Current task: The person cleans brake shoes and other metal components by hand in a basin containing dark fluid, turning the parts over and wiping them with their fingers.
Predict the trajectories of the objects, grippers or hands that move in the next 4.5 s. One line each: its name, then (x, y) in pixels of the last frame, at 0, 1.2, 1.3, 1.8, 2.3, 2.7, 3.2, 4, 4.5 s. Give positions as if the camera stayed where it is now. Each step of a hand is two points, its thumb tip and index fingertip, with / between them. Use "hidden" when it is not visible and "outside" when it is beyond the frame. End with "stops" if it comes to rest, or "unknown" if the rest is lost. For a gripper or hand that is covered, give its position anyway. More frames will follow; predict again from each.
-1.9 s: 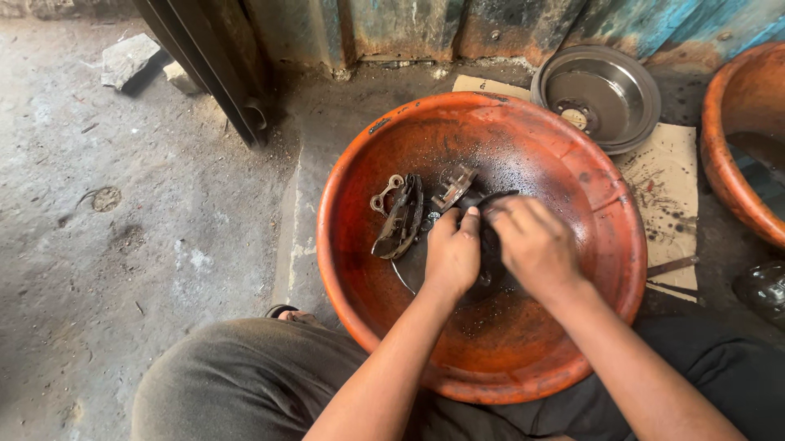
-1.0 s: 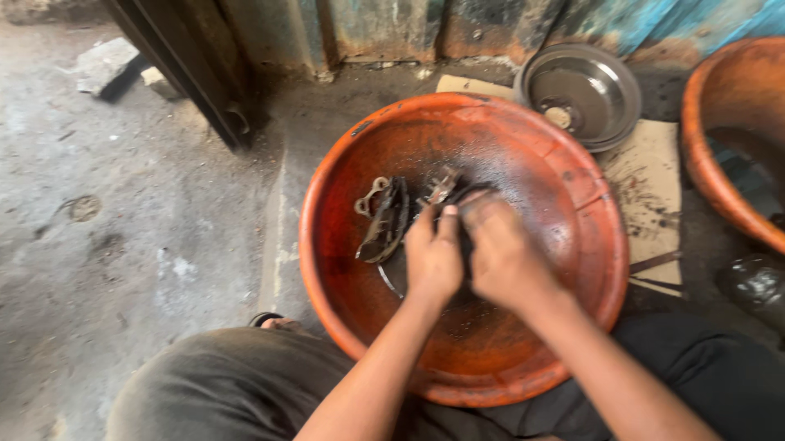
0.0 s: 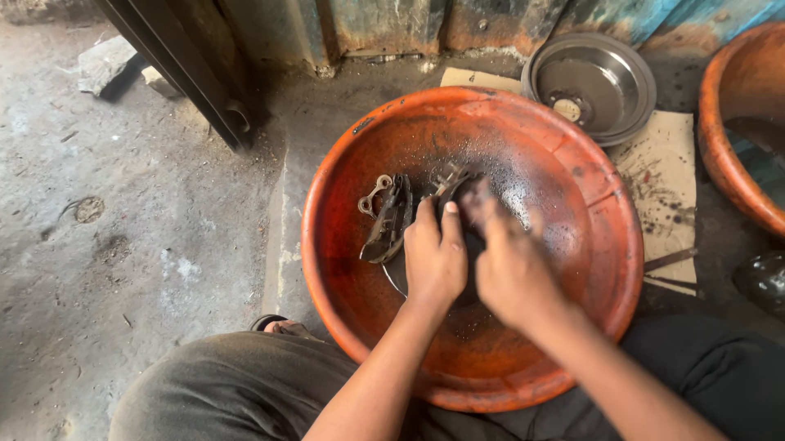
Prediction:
small reddish sandpaper piece: (471, 202) hidden hidden hidden hidden (484, 187) (481, 196) (479, 193) (477, 203)
left hand: (449, 201)/(441, 198) (441, 195)/(438, 194) (441, 196)/(434, 192) (439, 189)/(431, 184) (437, 192)/(433, 188) (444, 200)/(440, 196) (449, 199)/(442, 188) (448, 203)/(444, 199) (451, 201)/(449, 195)
right hand: (491, 245)/(494, 180) (486, 249)/(459, 205) (492, 237)/(467, 183) (484, 237)/(459, 192) (484, 243)/(458, 199) (500, 226)/(478, 186) (498, 230)/(474, 186) (502, 224)/(482, 184) (502, 236)/(484, 192)

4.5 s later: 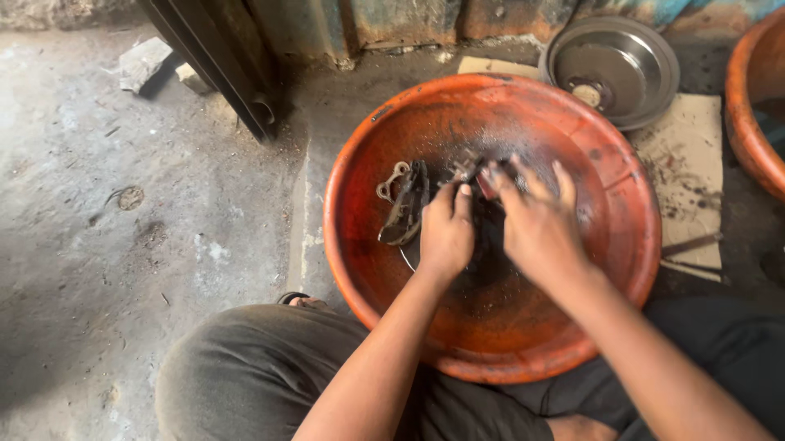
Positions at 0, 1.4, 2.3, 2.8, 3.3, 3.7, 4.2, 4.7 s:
dark curved brake shoe: (476, 190) (507, 198) (509, 206) (514, 202) (511, 206) (511, 207) (490, 211) (472, 185)
small reddish sandpaper piece: (487, 185) hidden (529, 230) (527, 226) (524, 230) (527, 234) hidden hidden
left hand: (461, 183)/(460, 179) (491, 193)/(503, 198) (501, 202)/(510, 216) (505, 198)/(513, 218) (504, 203)/(509, 210) (501, 202)/(503, 202) (490, 189)/(501, 196) (457, 172)/(469, 178)
right hand: (511, 216)/(494, 174) (527, 203)/(519, 183) (514, 215)/(510, 172) (512, 211)/(525, 150) (508, 216)/(514, 163) (508, 219)/(521, 166) (496, 206)/(505, 184) (494, 223)/(488, 190)

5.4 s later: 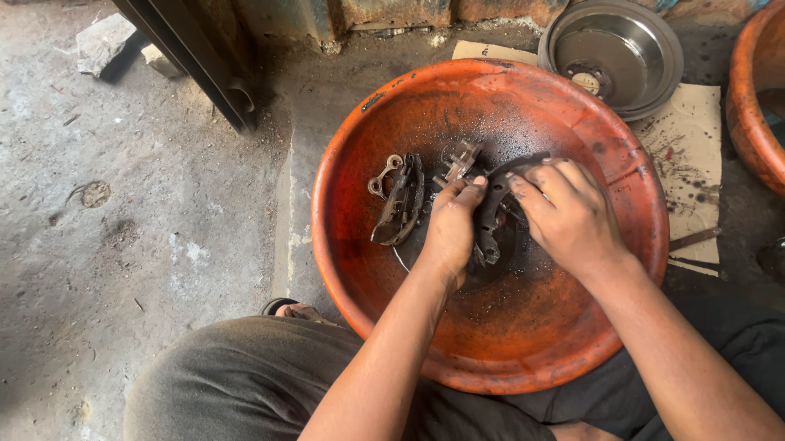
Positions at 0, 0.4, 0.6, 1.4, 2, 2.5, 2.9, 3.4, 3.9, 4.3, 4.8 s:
dark curved brake shoe: (495, 191) (479, 181) (502, 189) (491, 182) (492, 185) (488, 186) (490, 182) (488, 180) (496, 174) (510, 199) (510, 205)
small reddish sandpaper piece: hidden (555, 162) hidden hidden hidden (499, 192) (518, 185) (540, 176) (560, 168) hidden hidden
left hand: (479, 178)/(495, 184) (460, 176)/(475, 186) (486, 186)/(487, 190) (470, 185)/(478, 191) (478, 184)/(484, 186) (473, 182)/(473, 182) (473, 185)/(467, 183) (468, 179)/(468, 175) (474, 177)/(486, 173) (493, 190)/(506, 191) (501, 197)/(513, 208)
right hand: (525, 193)/(514, 178) (559, 174)/(571, 171) (538, 183)/(536, 172) (517, 189)/(509, 184) (523, 192)/(513, 183) (516, 200)/(504, 193) (526, 189)/(513, 182) (530, 194)/(519, 189) (575, 173)/(576, 158) (539, 192)/(547, 146) (516, 217)/(524, 162)

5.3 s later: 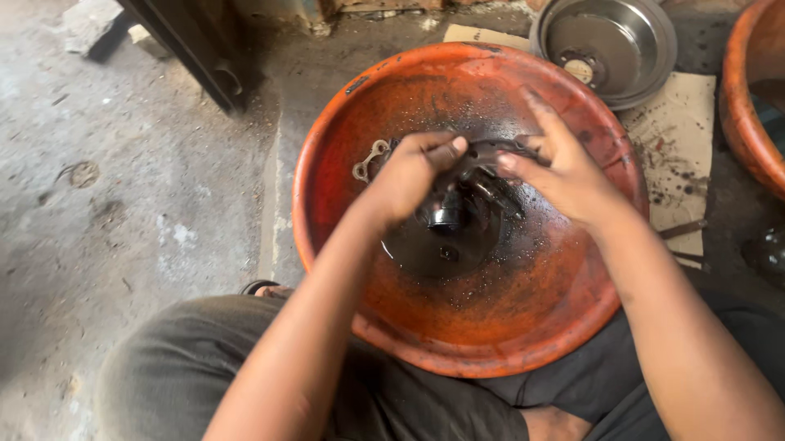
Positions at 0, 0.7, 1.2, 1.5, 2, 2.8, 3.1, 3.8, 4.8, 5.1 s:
dark curved brake shoe: (482, 153) (487, 166) (468, 168) (489, 172) (483, 161) (504, 138) (496, 139) (504, 139) (510, 142) (501, 149)
small reddish sandpaper piece: hidden hidden (482, 175) (471, 186) (493, 170) (511, 140) hidden hidden hidden hidden
left hand: (465, 145)/(476, 161) (473, 152)/(479, 162) (467, 147)/(471, 159) (486, 155)/(490, 167) (485, 145)/(493, 159) (489, 135)/(505, 129) (482, 137)/(498, 131) (492, 144)/(489, 134) (504, 142)/(500, 133) (490, 147)/(483, 137)
right hand: (491, 167)/(522, 96) (483, 174)/(516, 114) (484, 176)/(500, 122) (477, 180)/(511, 123) (503, 169)/(544, 83) (521, 136)/(608, 83) (518, 138)/(590, 79) (510, 152)/(578, 100) (526, 136)/(591, 96) (508, 158)/(567, 102)

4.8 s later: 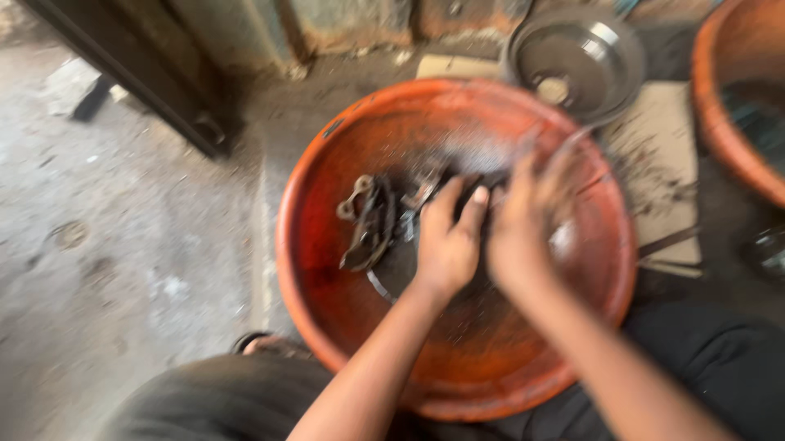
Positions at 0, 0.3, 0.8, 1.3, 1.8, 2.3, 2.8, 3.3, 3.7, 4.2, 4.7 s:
dark curved brake shoe: (488, 186) (480, 193) (477, 194) (468, 186) (469, 169) (456, 172) (459, 181) (454, 190) (453, 187) (455, 190) (455, 181)
left hand: (482, 188)/(477, 176) (468, 192)/(460, 180) (464, 196)/(463, 188) (452, 182)/(465, 188) (445, 177)/(438, 166) (435, 168)/(441, 175) (443, 172)/(450, 177) (441, 175)/(451, 181) (438, 178)/(453, 189) (442, 172)/(450, 176) (437, 174)/(444, 173)
right hand: (504, 175)/(565, 134) (488, 198)/(541, 142) (487, 192)/(551, 125) (502, 184)/(537, 146) (470, 213)/(469, 195) (454, 261)/(442, 215) (439, 273)/(458, 198) (440, 294)/(451, 210) (449, 257)/(461, 185) (431, 285)/(423, 217) (454, 254)/(458, 187)

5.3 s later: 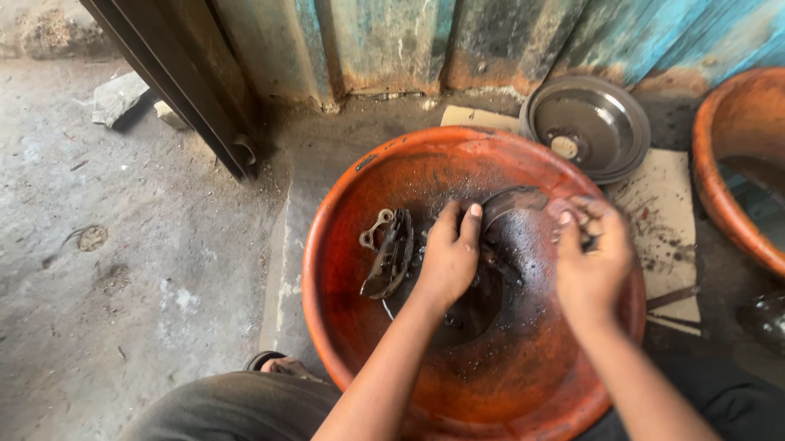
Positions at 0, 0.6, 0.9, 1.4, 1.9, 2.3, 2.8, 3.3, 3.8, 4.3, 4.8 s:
dark curved brake shoe: (492, 209) (494, 208) (492, 216) (497, 224) (495, 227) (497, 226) (495, 218) (492, 219) (498, 218) stops
small reddish sandpaper piece: (559, 211) (508, 216) (512, 220) (503, 228) hidden hidden hidden hidden hidden (504, 215) hidden
left hand: (475, 207)/(473, 207) (491, 219)/(475, 216) (490, 224)/(472, 224) (486, 221)/(471, 228) (485, 222)/(469, 229) (486, 222)/(470, 231) (484, 218)/(469, 219) (484, 220)/(470, 223) (487, 214)/(472, 216) (482, 216)/(469, 212) (488, 210)/(472, 208)
right hand: (561, 214)/(567, 202) (512, 215)/(524, 216) (512, 220)/(526, 224) (502, 237)/(512, 242) (499, 250)/(506, 252) (498, 252)/(507, 254) (504, 236)/(515, 241) (501, 226)/(511, 233) (500, 237)/(510, 246) (496, 222)/(512, 234) (497, 255)/(499, 255)

